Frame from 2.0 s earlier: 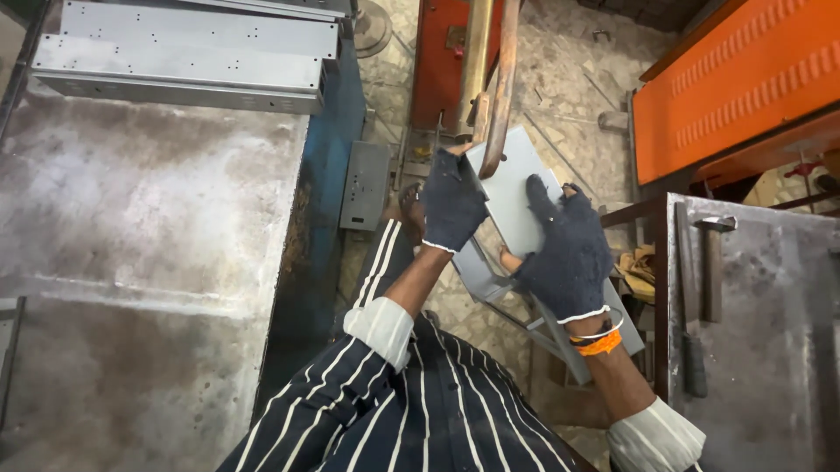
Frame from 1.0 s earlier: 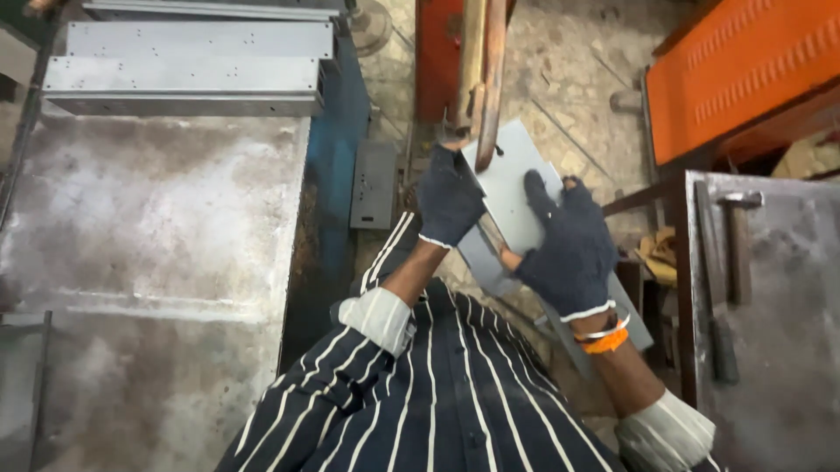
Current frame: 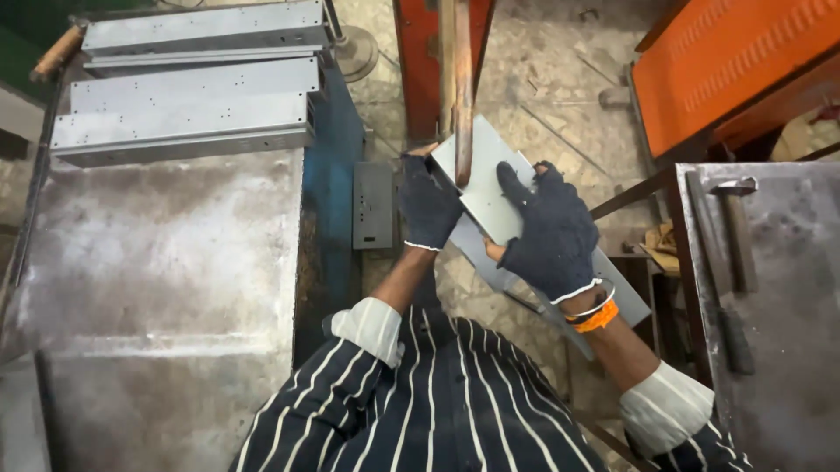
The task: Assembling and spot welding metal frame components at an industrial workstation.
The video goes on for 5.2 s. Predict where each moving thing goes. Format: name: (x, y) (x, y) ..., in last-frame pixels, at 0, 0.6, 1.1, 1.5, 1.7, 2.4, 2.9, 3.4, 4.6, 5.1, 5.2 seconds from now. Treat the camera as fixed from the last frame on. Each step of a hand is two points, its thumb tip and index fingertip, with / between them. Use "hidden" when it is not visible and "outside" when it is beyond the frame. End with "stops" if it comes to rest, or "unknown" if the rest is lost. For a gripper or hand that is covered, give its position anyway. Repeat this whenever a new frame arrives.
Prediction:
grey louvered sheet-metal frame with ladder rails: (532, 239) (564, 210) (570, 207) (573, 217) (562, 238) (515, 282) (528, 327) (542, 397) (460, 264) (486, 299) (494, 308)
small flat metal strip: hidden hidden hidden hidden hidden hidden hidden hidden (568, 277) (552, 262) (551, 267)
left hand: (438, 166)/(434, 148) (491, 204)/(446, 159) (494, 204)/(447, 164) (498, 208)/(453, 164) (486, 215)/(449, 160) (474, 224)/(463, 166) (474, 283)/(464, 215) (458, 291)/(465, 270) (552, 298)/(555, 274) (520, 288)/(526, 271) (520, 300)/(526, 281)
right hand: (488, 242)/(504, 166) (531, 231)/(515, 161) (541, 236)/(520, 163) (538, 243)/(526, 173) (527, 257)/(522, 186) (478, 266)/(536, 185) (490, 314)/(552, 233) (496, 347)/(572, 287) (543, 318)/(550, 298) (502, 321)/(506, 299) (507, 325)/(516, 304)

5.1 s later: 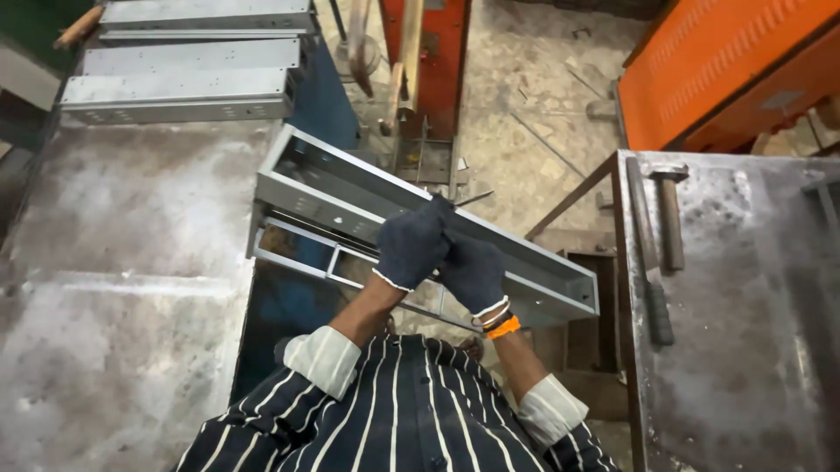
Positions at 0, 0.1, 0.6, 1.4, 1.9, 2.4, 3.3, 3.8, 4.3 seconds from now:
grey louvered sheet-metal frame with ladder rails: (413, 236) (418, 242) (388, 245) (311, 251) (328, 191) (337, 168) stops
small flat metal strip: (470, 201) (464, 201) (405, 189) (320, 173) (328, 127) (329, 101) (353, 166) (452, 129) (425, 110)
left hand: (442, 225)/(445, 207) (437, 232)/(441, 212) (291, 159)/(297, 168) (301, 178)/(313, 195) (306, 132)/(315, 150) (308, 104)/(317, 125) (335, 178)/(335, 171) (352, 134)/(343, 105) (356, 130)/(347, 107)
right hand: (431, 261)/(436, 241) (433, 263)/(443, 245) (447, 266)/(474, 272) (406, 220)/(410, 200) (360, 190)/(417, 119) (372, 162)/(410, 92) (351, 161)/(369, 132) (447, 131)/(451, 124) (425, 111)/(424, 100)

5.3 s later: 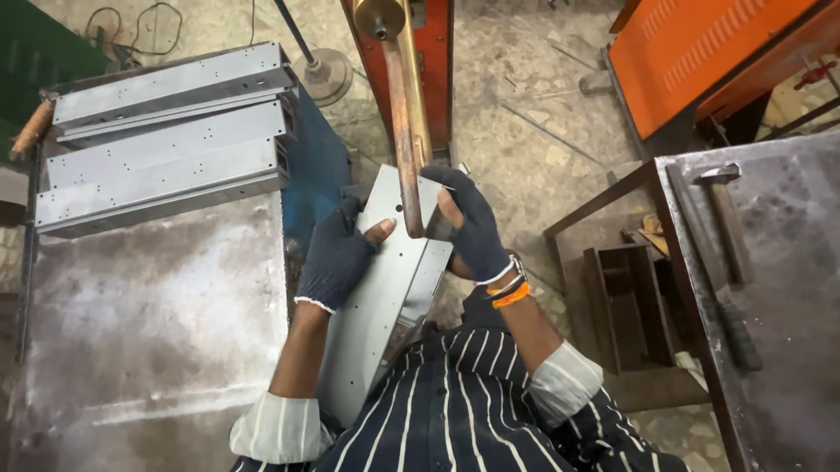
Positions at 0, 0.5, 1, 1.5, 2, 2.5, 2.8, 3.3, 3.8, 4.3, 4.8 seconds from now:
grey louvered sheet-metal frame with ladder rails: (378, 288) (378, 294) (378, 308) (377, 304) stops
left hand: (391, 222)/(372, 205) (388, 229)/(376, 213) (390, 244)/(376, 228) (390, 243)/(377, 228) (390, 240)/(376, 223) (392, 237)/(375, 218) (394, 237)/(376, 223) (392, 240)/(379, 221) (396, 239)/(377, 222) (390, 240)/(378, 225) (389, 239)/(377, 223)
right hand: (442, 191)/(427, 176) (441, 200)/(428, 184) (442, 212)/(436, 195) (441, 210)/(433, 196) (440, 210)/(432, 196) (438, 207)/(429, 195) (438, 206)/(430, 193) (440, 210)/(432, 197) (428, 258)/(436, 196) (406, 248)/(436, 194) (406, 252)/(435, 195)

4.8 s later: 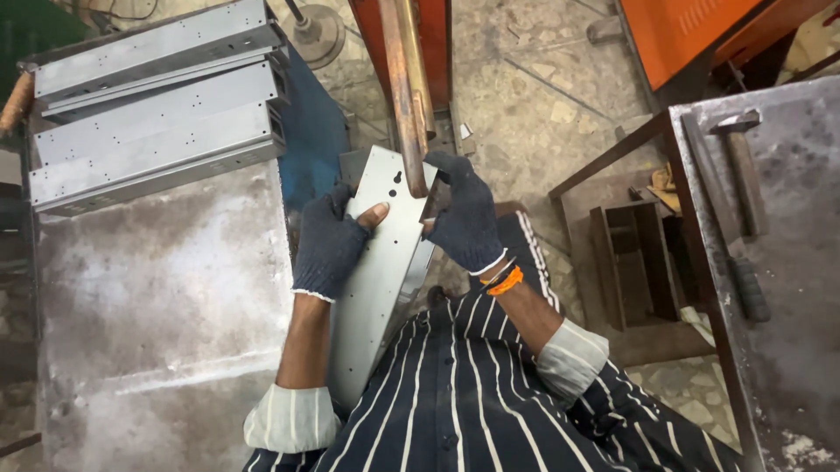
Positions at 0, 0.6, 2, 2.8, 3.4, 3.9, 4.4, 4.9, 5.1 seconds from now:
grey louvered sheet-metal frame with ladder rails: (374, 271) (379, 271) (343, 249) (366, 278) (410, 356) (527, 395) (758, 433) outside outside
small flat metal strip: hidden hidden hidden (458, 207) (493, 256) (630, 366) (728, 223) (688, 127) (701, 117)
left hand: (385, 207)/(372, 192) (386, 207)/(372, 192) (388, 183)/(356, 145) (387, 214)/(369, 200) (477, 283)/(455, 240) (630, 381)/(613, 366) (722, 231)/(693, 229) (707, 147)/(697, 156) (717, 129)/(714, 143)
right hand: (403, 220)/(431, 158) (404, 224)/(429, 162) (465, 228)/(452, 168) (467, 212)/(460, 195) (518, 269)/(516, 258) (631, 442)/(632, 397) (753, 449)/(786, 455) outside outside

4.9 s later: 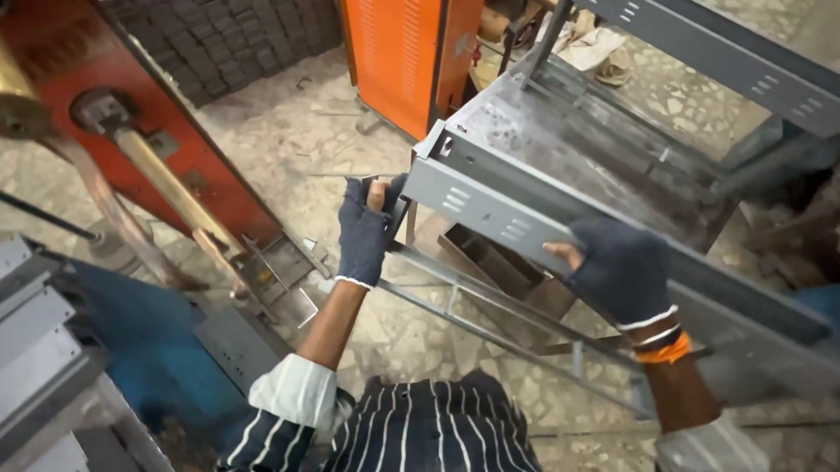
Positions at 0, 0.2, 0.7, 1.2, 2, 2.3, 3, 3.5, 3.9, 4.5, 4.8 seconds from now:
grey louvered sheet-metal frame with ladder rails: (577, 269) (599, 215) (667, 105) (697, 67) (708, 43) (513, 122) stops
grey louvered sheet-metal frame: (72, 456) (72, 456) (72, 456) (72, 456) (72, 456) (72, 456) (72, 456) (72, 456) (72, 456) outside outside
small flat metal strip: (365, 177) (365, 168) hidden hidden hidden (446, 204) (392, 253) (282, 301) (162, 452) hidden hidden
left hand: (381, 183)/(389, 189) (376, 170)/(388, 177) (453, 172)/(460, 192) (483, 178)/(487, 198) (491, 190)/(497, 208) (452, 194)/(462, 198) (405, 249)/(413, 249) (295, 301)/(316, 305) (161, 444)/(172, 437) outside outside
right hand: (547, 247)/(571, 239) (562, 192)/(587, 183) (590, 86)/(610, 81) (619, 78)/(631, 45) (624, 59)/(638, 27) (540, 119)/(537, 103) (503, 236)/(507, 227) (395, 265)/(387, 231) (255, 341)/(238, 321) (240, 393)/(241, 383) (256, 386)/(263, 381)

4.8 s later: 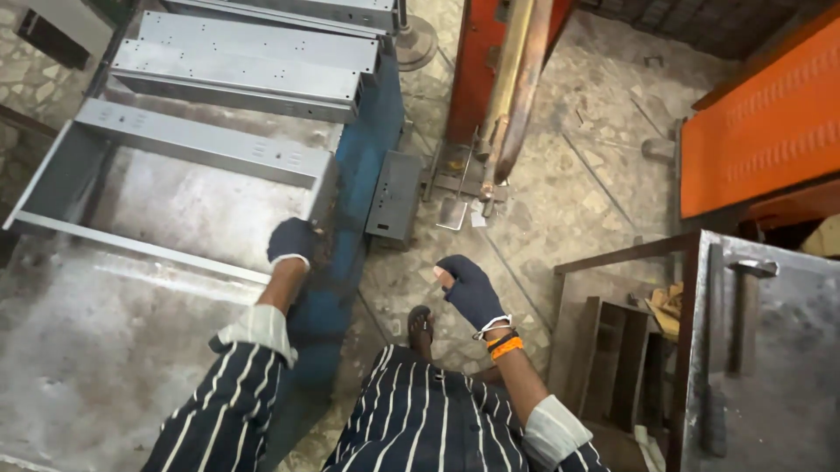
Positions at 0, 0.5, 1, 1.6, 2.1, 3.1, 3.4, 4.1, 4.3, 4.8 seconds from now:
grey louvered sheet-metal frame: (177, 194) (333, 266) (513, 308) (523, 290) (509, 277) (517, 273) (525, 272) (538, 279) stops
small flat metal strip: hidden hidden (568, 338) (569, 347) (519, 337) hidden hidden hidden hidden hidden
left hand: (319, 232)/(307, 235) (517, 321)/(504, 317) (586, 351)/(569, 358) (587, 352)/(574, 364) (533, 340)/(537, 357) (471, 317)/(484, 312) (438, 226)/(438, 221) (500, 220)/(503, 191) stops
right hand: (437, 272)/(439, 272) (503, 295)/(497, 288) (600, 341)/(569, 310) (601, 329)/(576, 300) (554, 309)/(527, 278) (496, 307)/(562, 233) (513, 311)/(552, 234) stops

